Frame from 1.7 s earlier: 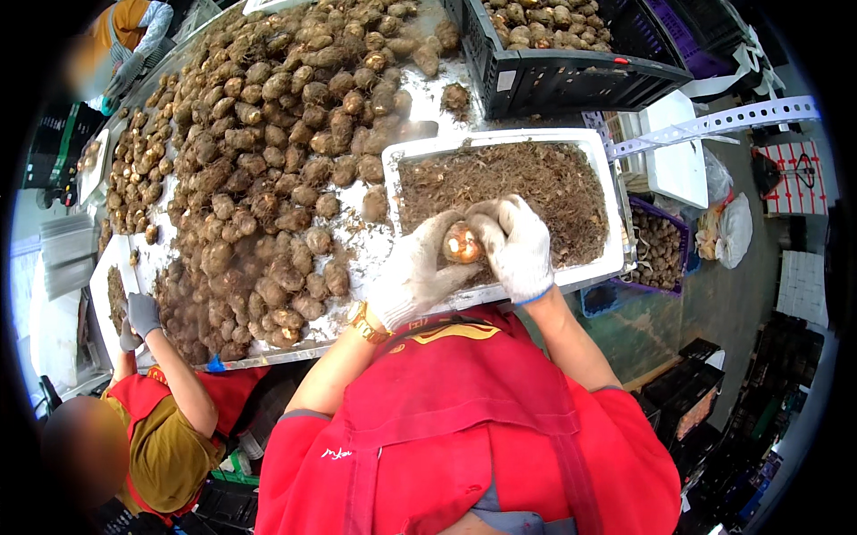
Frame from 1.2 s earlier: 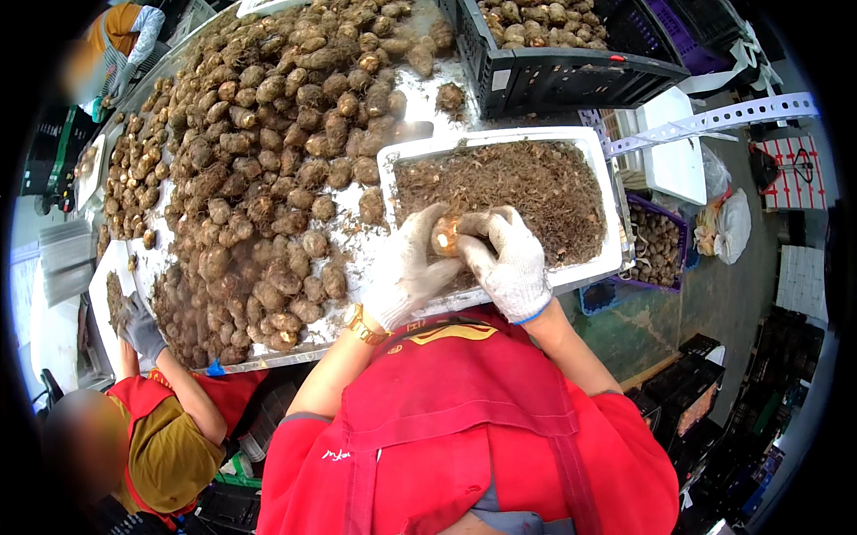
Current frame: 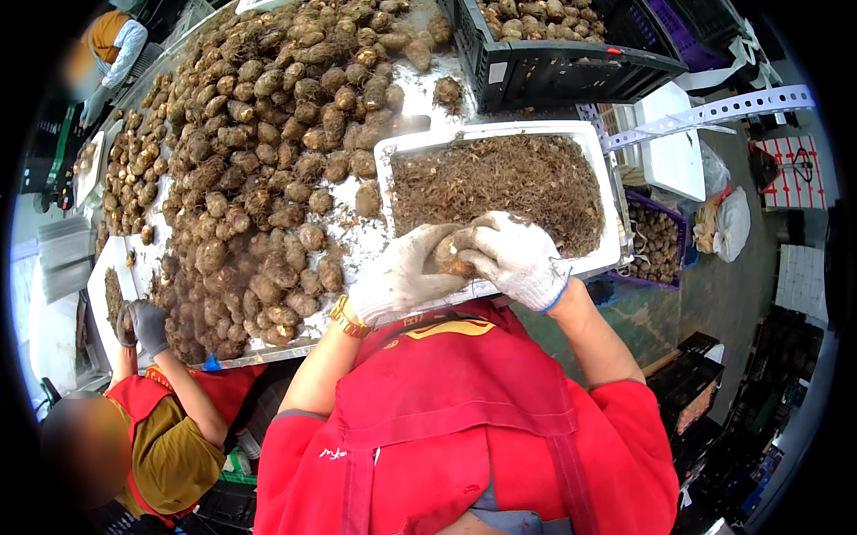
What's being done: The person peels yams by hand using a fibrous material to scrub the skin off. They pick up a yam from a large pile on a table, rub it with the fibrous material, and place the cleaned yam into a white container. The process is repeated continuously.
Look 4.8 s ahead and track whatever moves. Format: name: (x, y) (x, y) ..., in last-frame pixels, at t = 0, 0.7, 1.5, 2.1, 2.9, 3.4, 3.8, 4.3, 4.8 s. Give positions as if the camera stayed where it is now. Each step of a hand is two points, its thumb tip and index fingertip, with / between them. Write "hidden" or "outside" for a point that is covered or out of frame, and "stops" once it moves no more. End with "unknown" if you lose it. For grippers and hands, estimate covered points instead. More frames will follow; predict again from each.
large round brown yam: (454, 255) (451, 260) (440, 248) (448, 246) (430, 237) (428, 227) (425, 232) (369, 251) (341, 282)
left hand: (463, 280)/(456, 232) (454, 285)/(449, 231) (446, 244)/(441, 197) (435, 230)/(449, 229) (406, 210)/(418, 206) (387, 198)/(428, 197) (392, 217)/(422, 217) (338, 231)/(374, 227) (307, 276)/(344, 263)
right hand: (468, 261)/(465, 242) (472, 248)/(467, 234) (428, 258)/(416, 198) (450, 183)/(441, 174) (437, 232)/(432, 199) (462, 211)/(457, 194) (444, 212)/(438, 198) (445, 204)/(443, 198) (367, 260)/(344, 243)

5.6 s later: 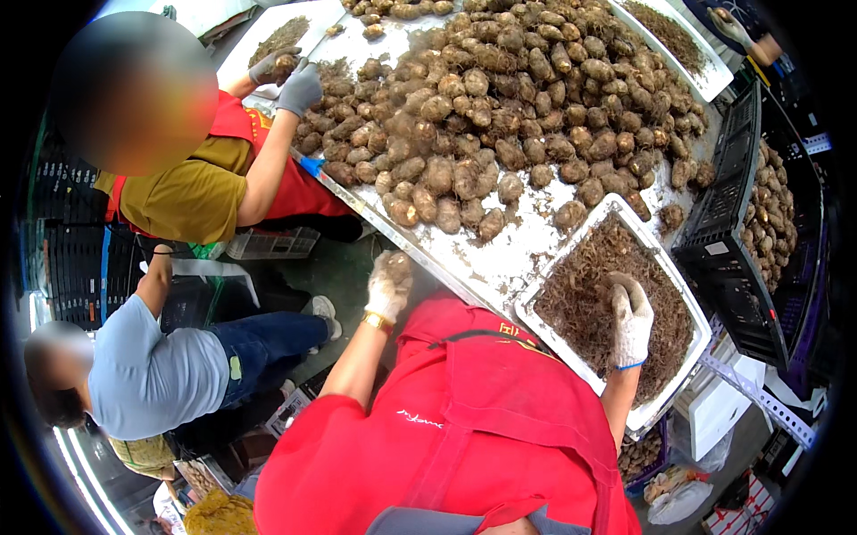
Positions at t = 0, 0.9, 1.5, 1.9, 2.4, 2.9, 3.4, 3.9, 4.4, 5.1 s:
large round brown yam: (396, 266) (364, 13) hidden hidden hidden hidden hidden hidden hidden hidden
oval brown yam with pale tip: (402, 213) (402, 213) (402, 213) (436, 223) (556, 268) (558, 272) (572, 268) (569, 270) (561, 269) (447, 249)
left hand: (379, 247)/(396, 246) (354, 29)/(377, 31) (408, 228)/(405, 201) (437, 232)/(435, 208) (558, 260)/(557, 251) (555, 238)/(561, 256) (558, 252)/(566, 261) (557, 231)/(573, 273) (547, 242)/(567, 277) (433, 215)/(453, 222)
right hand: (617, 286)/(610, 277) (607, 303)/(600, 293) (586, 304)/(580, 293) (530, 284)/(538, 255) (570, 256)/(555, 247) (596, 268)/(595, 252) (576, 267)/(583, 245) (580, 279)/(588, 275) (592, 276)/(594, 258) (573, 266)/(570, 253)

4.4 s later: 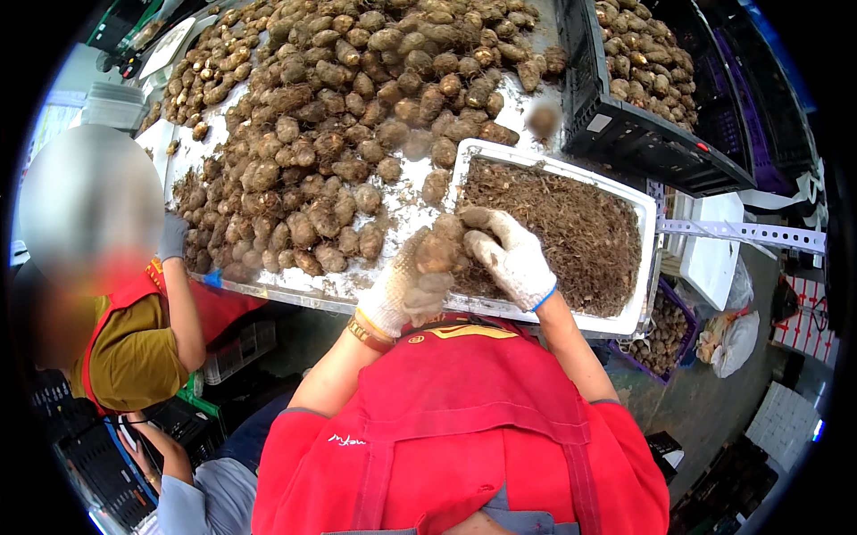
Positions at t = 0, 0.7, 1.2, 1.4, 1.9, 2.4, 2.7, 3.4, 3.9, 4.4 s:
oval brown yam with pale tip: (439, 249) (342, 289) (324, 318) (322, 328) (319, 316) hidden hidden hidden hidden hidden
plump hairy brown yam: (331, 258) (331, 258) (331, 258) (331, 258) (331, 258) (331, 258) (334, 254) (441, 248) (475, 243) (478, 249)
left hand: (417, 230)/(451, 252) (314, 268)/(336, 262) (306, 298)/(320, 300) (300, 309)/(318, 308) (287, 285)/(310, 278) (295, 231)/(292, 233) (350, 260)/(322, 243) (442, 268)/(437, 231) (469, 267)/(472, 216) (476, 268)/(473, 216)
right hand: (476, 235)/(470, 215) (457, 235)/(451, 222) (466, 248)/(457, 240) (468, 254)/(460, 248) (464, 256)/(452, 251) (476, 265)/(465, 260) (454, 271)/(446, 266) (441, 229)/(447, 228) (503, 220)/(493, 211) (486, 225)/(482, 225)

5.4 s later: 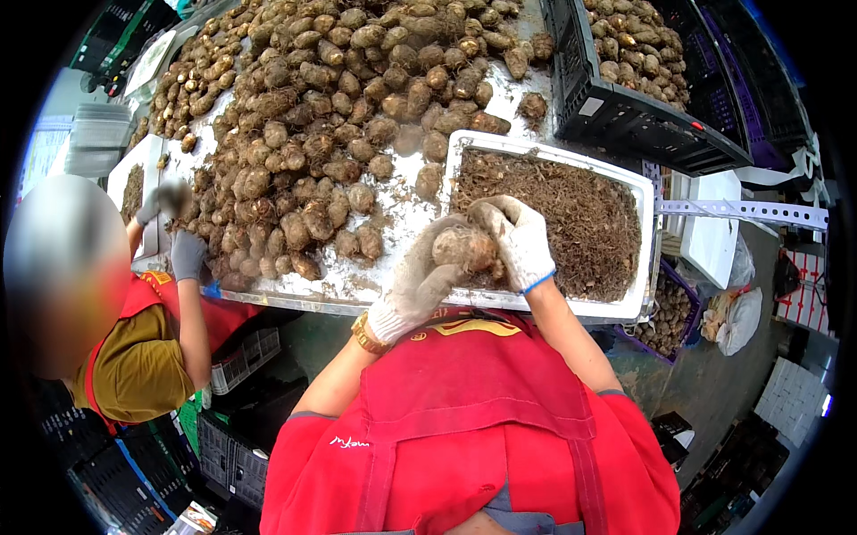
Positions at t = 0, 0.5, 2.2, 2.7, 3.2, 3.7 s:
plump hairy brown yam: (463, 249) (417, 241) (317, 327) (311, 328) (323, 314) (321, 318)
left hand: (460, 264)/(454, 218) (381, 221)/(434, 210) (291, 301)/(310, 311) (286, 319)/(309, 312) (303, 302)/(316, 304) (302, 309)/(317, 311)
right hand: (485, 209)/(477, 211) (475, 243)/(472, 216) (464, 239)/(461, 216) (464, 242)/(458, 223) (462, 256)/(455, 238) (455, 258)/(448, 241)

